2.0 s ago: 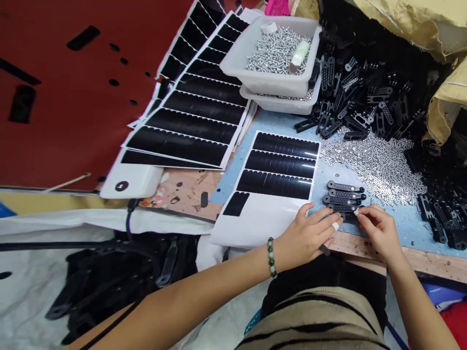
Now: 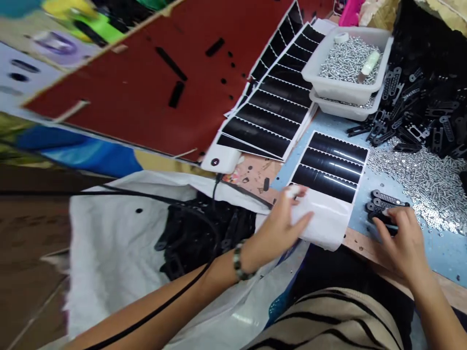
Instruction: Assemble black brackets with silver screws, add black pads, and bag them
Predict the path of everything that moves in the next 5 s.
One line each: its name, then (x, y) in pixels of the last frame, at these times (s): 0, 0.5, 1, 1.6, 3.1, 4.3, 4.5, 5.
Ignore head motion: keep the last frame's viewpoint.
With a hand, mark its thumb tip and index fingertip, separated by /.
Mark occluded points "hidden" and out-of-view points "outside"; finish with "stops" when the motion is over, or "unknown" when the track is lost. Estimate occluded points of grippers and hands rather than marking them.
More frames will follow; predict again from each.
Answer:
sheet of black adhesive pads: (326, 185) (327, 188) (319, 177) (309, 181) stops
black adhesive pad strips: (293, 192) (298, 189) (305, 186) hidden hidden hidden hidden hidden
left hand: (311, 217)/(311, 195) (293, 210)/(295, 210) (298, 190)/(317, 191) (365, 212)/(374, 202) (368, 216)/(382, 205) (370, 206)/(380, 194) (370, 207)/(380, 195) (374, 207)/(384, 194)
right hand: (376, 219)/(382, 216) (288, 204)/(287, 193) (302, 200)/(310, 173) (407, 207)/(414, 199) (399, 205)/(394, 206) (393, 194)/(389, 196) (391, 193)/(386, 195) (389, 193)/(389, 193)

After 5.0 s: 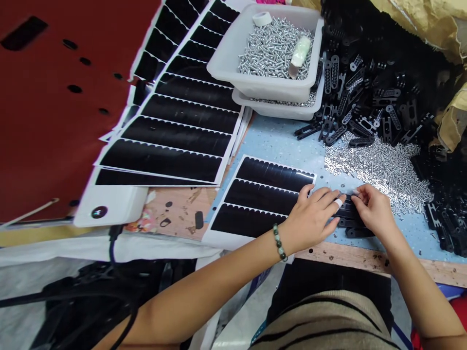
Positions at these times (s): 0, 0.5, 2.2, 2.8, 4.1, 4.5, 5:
black plastic bracket: hidden hidden hidden (356, 179) (361, 203) (345, 163) (346, 159)
left hand: (339, 217)/(347, 199) (356, 236)/(356, 196) unknown
right hand: (353, 196)/(353, 195) (360, 223)/(364, 200) (364, 146)/(360, 139) (434, 153)/(429, 149) (373, 202)/(372, 194) (356, 189)/(355, 177) (359, 172)/(358, 175)

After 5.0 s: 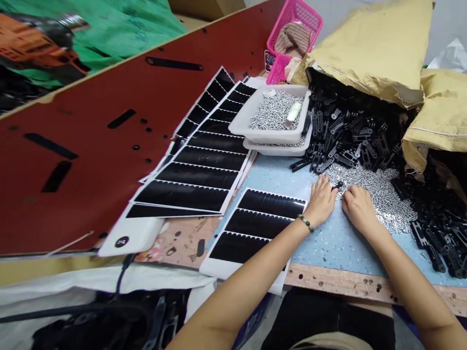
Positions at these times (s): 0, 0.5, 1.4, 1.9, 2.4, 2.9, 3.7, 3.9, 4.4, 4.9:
black plastic bracket: (336, 187) (354, 227) (330, 221) (341, 236) (331, 223) (343, 236) (332, 232) stops
black plastic link arm: hidden hidden hidden hidden hidden hidden hidden hidden (378, 191) (367, 196)
left hand: (337, 190)/(337, 187) (354, 227)/(357, 219) (331, 222)/(337, 219) (336, 228)/(343, 226) (333, 216)/(340, 210) (337, 229)/(342, 227) (353, 193)/(353, 188) (353, 189)/(347, 192) (359, 196)/(357, 196) (362, 202)/(358, 199)
right hand: (349, 197)/(349, 200) (371, 206)/(366, 200) (341, 231)/(345, 229) (348, 236)/(345, 232) (353, 229)/(351, 225) (348, 233)/(347, 228) (369, 190)/(358, 184) (402, 185)/(399, 180) (383, 188)/(381, 182) (362, 198)/(365, 198)

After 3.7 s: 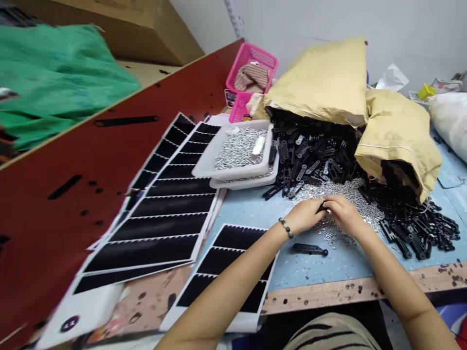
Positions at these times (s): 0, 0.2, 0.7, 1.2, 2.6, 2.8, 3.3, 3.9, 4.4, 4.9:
black plastic bracket: (309, 250) (309, 250) (309, 250) (309, 250) (309, 250) (311, 259) (314, 252) (312, 257) stops
black plastic bracket: (322, 206) (318, 203) (325, 209) (320, 215) (312, 239) (308, 238) stops
black plastic link arm: hidden hidden (346, 204) (335, 212) (322, 241) stops
left hand: (326, 211)/(325, 206) (325, 207)/(320, 211) (331, 212)/(330, 213) (330, 218)/(328, 216) (312, 240)/(319, 231) (308, 257)/(313, 246) (307, 253)/(312, 249) (305, 256)/(310, 251) stops
right hand: (340, 204)/(330, 201) (370, 192)/(367, 187) (349, 201)/(347, 195) (330, 215)/(334, 213) (326, 253)/(324, 243) (327, 268)/(325, 258) (328, 258)/(324, 255) (327, 264)/(324, 262) (325, 265)/(323, 263) (342, 248)/(342, 249)

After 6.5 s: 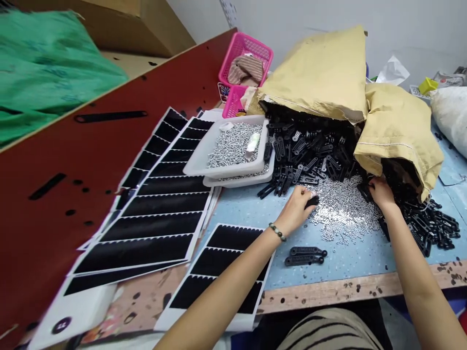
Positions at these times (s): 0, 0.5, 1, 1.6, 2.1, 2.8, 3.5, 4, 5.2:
black plastic bracket: (312, 202) (313, 210) (300, 218) (300, 224) (304, 226) (309, 244) (305, 250) stops
black plastic bracket: hidden hidden hidden hidden hidden hidden (319, 204) (321, 206) (306, 222)
black plastic link arm: hidden (325, 210) (313, 212) (314, 218) (315, 221) hidden hidden hidden hidden
black plastic link arm: hidden hidden hidden hidden hidden hidden (362, 185) (343, 198) (318, 220)
left hand: (314, 206)/(316, 198) (322, 213)/(319, 214) (307, 220)/(305, 221) (306, 225)/(311, 221) (307, 227)/(310, 227) (311, 243)/(317, 245) (317, 211)/(321, 205) (321, 211)/(326, 209) (309, 225)/(312, 221)
right hand: (369, 185)/(368, 184) (327, 211)/(324, 209) (319, 224)/(317, 220) (328, 233)/(323, 228) (322, 236)/(317, 227) (323, 238)/(320, 237) (358, 187)/(354, 182) (344, 199)/(343, 192) (326, 231)/(323, 230)

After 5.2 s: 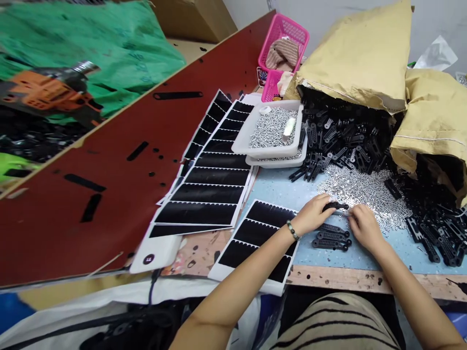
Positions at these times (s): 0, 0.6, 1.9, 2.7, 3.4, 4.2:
black plastic bracket: (335, 206) (340, 221) (339, 219) (338, 224) (336, 228) (336, 228)
black plastic bracket: hidden hidden hidden hidden (387, 187) (351, 199)
left hand: (336, 209)/(338, 206) (337, 218)/(342, 218) (338, 221)/(342, 219) (335, 223)/(340, 222) (347, 211)/(350, 199) (356, 204)/(353, 205)
right hand: (351, 217)/(347, 216) (347, 226)/(343, 223) (350, 227)/(345, 226) (348, 231)/(343, 230) (388, 194)/(387, 187) (385, 188)/(381, 188)

